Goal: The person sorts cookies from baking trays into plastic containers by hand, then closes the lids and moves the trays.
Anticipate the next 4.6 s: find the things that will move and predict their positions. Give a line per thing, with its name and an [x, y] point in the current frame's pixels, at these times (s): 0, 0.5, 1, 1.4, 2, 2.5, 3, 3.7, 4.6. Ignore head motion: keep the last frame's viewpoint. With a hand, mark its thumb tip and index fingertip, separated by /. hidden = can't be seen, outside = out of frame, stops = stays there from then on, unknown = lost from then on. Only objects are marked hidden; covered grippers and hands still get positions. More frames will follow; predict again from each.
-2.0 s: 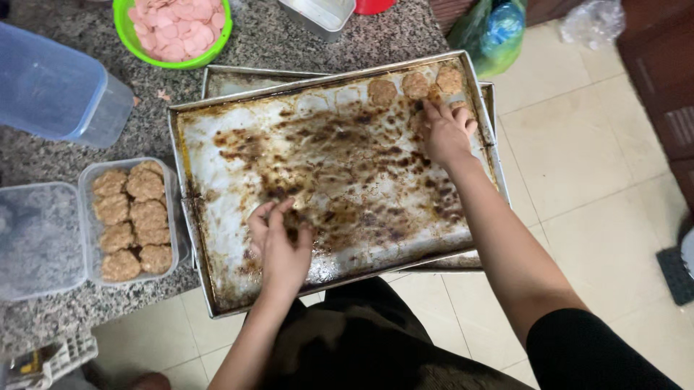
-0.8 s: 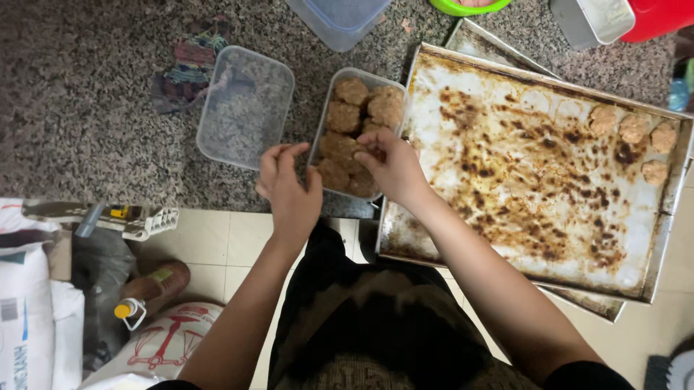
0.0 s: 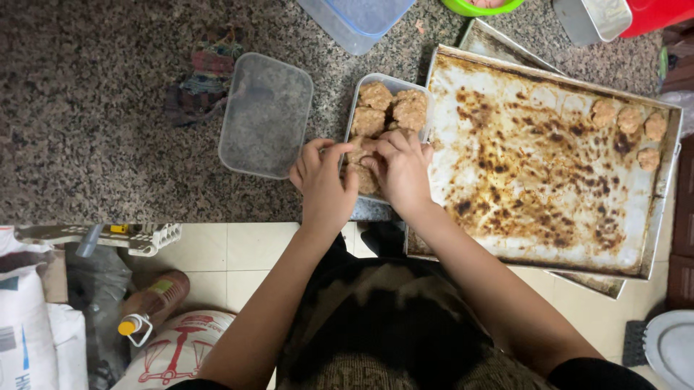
round brown cookie: [648, 159] [648, 159] [651, 153] [587, 138] [443, 104] [363, 108] [372, 115] hidden hidden
left hand: [352, 169]/[349, 147] [415, 157]/[412, 140] [564, 193]/[561, 175] [530, 187]/[532, 166] [386, 161]/[377, 143] [348, 160]/[339, 140] [354, 155]/[349, 134] [519, 179]/[520, 157] [483, 189]/[479, 165]
right hand: [365, 161]/[368, 147] [507, 144]/[506, 139] [632, 159]/[648, 157] [624, 151]/[645, 153] [442, 109]/[458, 92] [364, 112]/[371, 95] [372, 119]/[371, 109] [611, 147]/[609, 147] [592, 109]/[601, 108]

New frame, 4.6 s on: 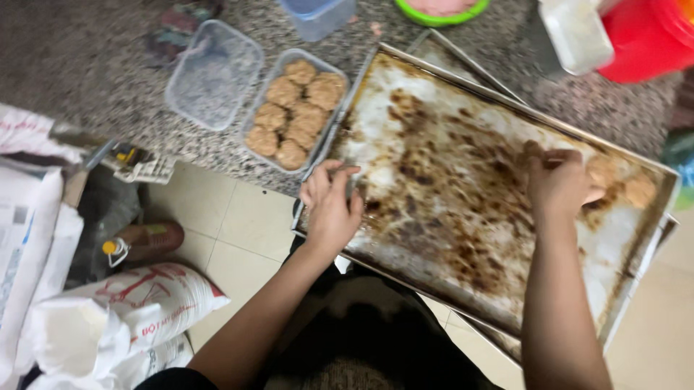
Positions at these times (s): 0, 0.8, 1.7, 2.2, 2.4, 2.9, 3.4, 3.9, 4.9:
round brown cookie: [539, 159] [261, 154] [262, 148] [262, 148] [262, 148] [262, 148] hidden hidden hidden
left hand: [356, 196]/[355, 169] [247, 181]/[244, 158] [265, 177]/[264, 151] [267, 179]/[265, 152] [267, 178]/[265, 149] [269, 176]/[266, 148] [275, 166]/[275, 137] [365, 196]/[371, 163] [277, 104]/[272, 95]
right hand: [531, 158]/[544, 160] [274, 154]/[274, 139] [296, 120]/[294, 97] [296, 115]/[301, 104] [293, 122]/[297, 112] [288, 132]/[289, 127] [362, 103]/[367, 95] [577, 202]/[592, 203] [563, 164]/[569, 167]

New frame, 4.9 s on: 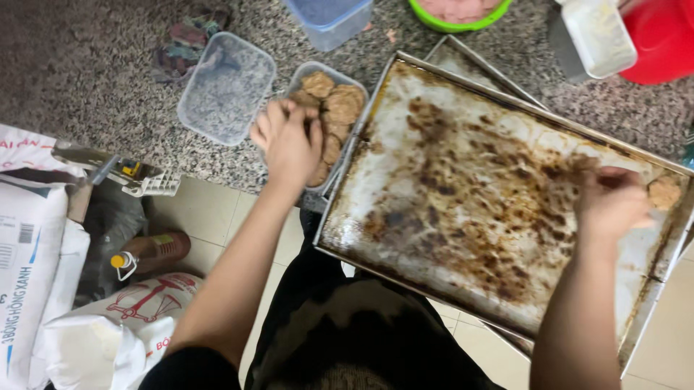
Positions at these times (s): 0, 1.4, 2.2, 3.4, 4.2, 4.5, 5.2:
round brown cookie: [664, 192] [664, 192] [664, 192] [664, 192] [650, 199] [628, 219] [334, 92]
left hand: [317, 125]/[312, 116] [308, 126]/[306, 119] [309, 126]/[312, 127] [358, 122]/[356, 102] [482, 264]/[492, 237] [450, 244]/[454, 215] [278, 144]/[279, 118]
right hand: [599, 174]/[605, 177] [343, 100]/[350, 90] [336, 110]/[340, 95] [549, 222]/[552, 216] [630, 203]/[667, 207] [613, 215]/[628, 216] [319, 92]/[334, 82]

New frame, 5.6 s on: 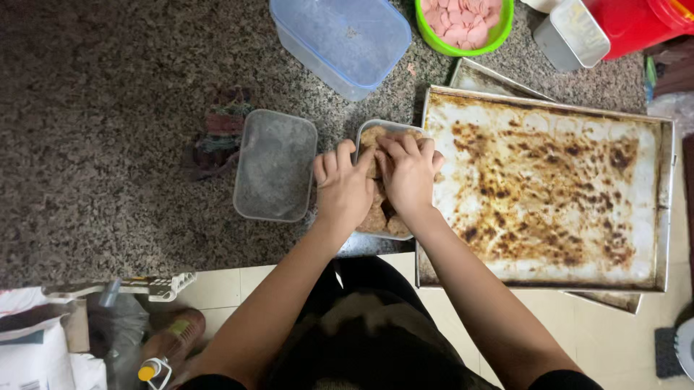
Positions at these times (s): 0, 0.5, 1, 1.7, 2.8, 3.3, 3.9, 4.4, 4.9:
clear plastic lid: [275, 166] [275, 166] [275, 166] [275, 166] [372, 169] [390, 177] [390, 177] [400, 175] [401, 181]
dark multicolored cloth: [217, 139] [217, 139] [204, 161] [178, 157] [136, 117] stops
left hand: [368, 179]/[371, 148] [332, 162]/[334, 135] [184, 146]/[168, 138] [141, 147]/[168, 155] [331, 182]/[330, 150] [358, 191]/[347, 159] [357, 191]/[350, 165] [384, 165]/[373, 123] [385, 160]/[385, 117]
right hand: [380, 151]/[381, 139] [380, 154]/[382, 135] [208, 184]/[199, 144] [142, 173]/[161, 166] [409, 154]/[430, 133] [423, 163]/[433, 146] [422, 178]/[434, 148] [437, 141]/[444, 141] [436, 144]/[433, 128]

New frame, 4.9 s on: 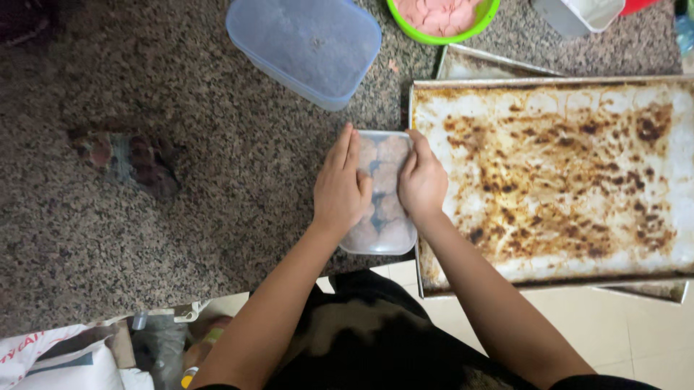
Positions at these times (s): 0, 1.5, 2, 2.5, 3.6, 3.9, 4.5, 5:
clear plastic container of cookies: [378, 193] [324, 195] [312, 202] [235, 180] [161, 89] [93, 25] [93, 25] hidden
clear plastic lid: [378, 192] [324, 195] [310, 201] [232, 178] [161, 86] [93, 21] [93, 21] hidden
dark multicolored cloth: [128, 159] [128, 159] [128, 159] [128, 159] [134, 171] [197, 182] [243, 161] hidden
left hand: [360, 172]/[352, 128] [282, 151]/[285, 152] [275, 161]/[282, 164] [222, 133]/[215, 112] [131, 172]/[120, 160] [185, 172]/[196, 173] [274, 179]/[238, 136] outside/[450, 388]
right hand: [414, 149]/[409, 132] [365, 145]/[363, 150] [374, 153]/[359, 177] [297, 175]/[321, 150] [262, 127]/[265, 131] [202, 203]/[201, 194] [337, 252]/[350, 244] outside

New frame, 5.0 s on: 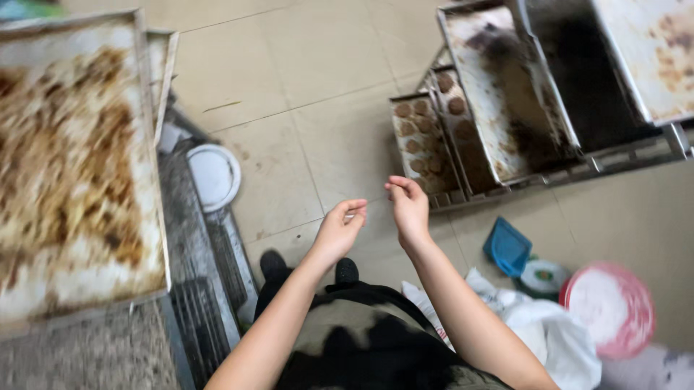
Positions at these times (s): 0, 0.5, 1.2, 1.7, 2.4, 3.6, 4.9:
baking tray full of cookies: [425, 146] [425, 146] [520, 201] [531, 222] [434, 156] [233, 178] [209, 264]
left hand: [364, 213]/[365, 203] [364, 148]/[369, 146] [493, 114]/[493, 118] [458, 105]/[455, 117] [455, 108]/[443, 131] [295, 224]/[277, 218] outside
right hand: [394, 186]/[391, 179] [428, 173]/[431, 169] [556, 206]/[550, 202] [489, 218]/[500, 220] [311, 133]/[313, 149] [282, 71]/[258, 90] [247, 341]/[238, 343]

